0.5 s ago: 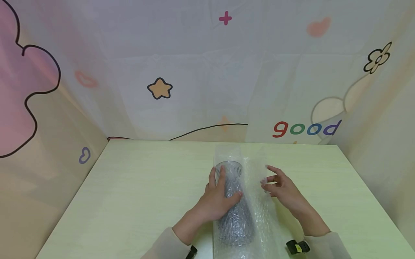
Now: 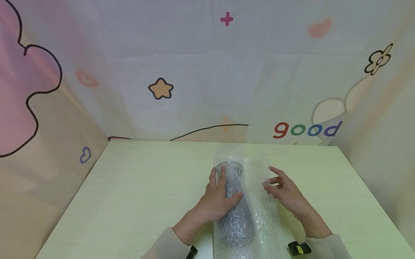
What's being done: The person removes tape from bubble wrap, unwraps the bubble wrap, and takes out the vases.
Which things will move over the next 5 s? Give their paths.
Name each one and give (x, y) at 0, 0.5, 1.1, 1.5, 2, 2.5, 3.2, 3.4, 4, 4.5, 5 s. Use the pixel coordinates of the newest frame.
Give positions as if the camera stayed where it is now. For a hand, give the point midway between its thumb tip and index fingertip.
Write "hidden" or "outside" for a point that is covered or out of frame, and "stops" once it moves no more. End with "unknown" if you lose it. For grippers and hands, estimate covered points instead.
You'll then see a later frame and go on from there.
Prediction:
right hand: (264, 173) (267, 174) (268, 175) (269, 174) (270, 175) (269, 182) (267, 188) (266, 191) (266, 195) stops

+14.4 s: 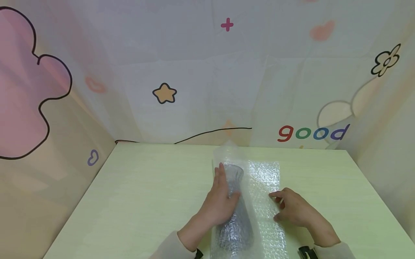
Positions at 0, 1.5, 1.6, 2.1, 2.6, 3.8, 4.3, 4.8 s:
clear bubble wrap sheet: (245, 206) (242, 205) (242, 205) (240, 205) (238, 206) (234, 207) stops
left hand: (230, 173) (216, 169) (215, 169) (211, 170) (205, 171) (205, 174) unknown

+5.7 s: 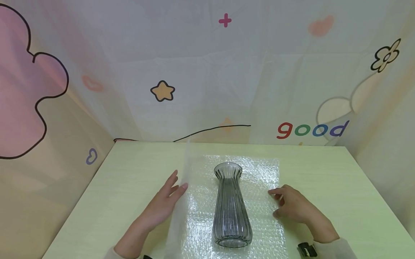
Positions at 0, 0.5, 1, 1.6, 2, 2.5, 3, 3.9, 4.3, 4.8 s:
clear bubble wrap sheet: (227, 205) (223, 205) (218, 205) (214, 206) (211, 206) stops
left hand: (185, 174) (178, 176) (169, 181) (162, 187) (154, 191) (151, 195) (151, 202) (152, 206) (153, 212) (153, 215)

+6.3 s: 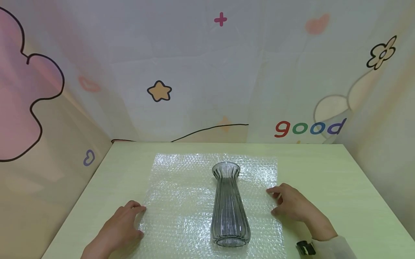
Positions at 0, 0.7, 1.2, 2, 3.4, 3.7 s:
left hand: (151, 216) (151, 217) (151, 216) (160, 195) (202, 156) (209, 162)
right hand: (267, 198) (267, 198) (266, 198) (267, 183) (254, 160) (248, 167)

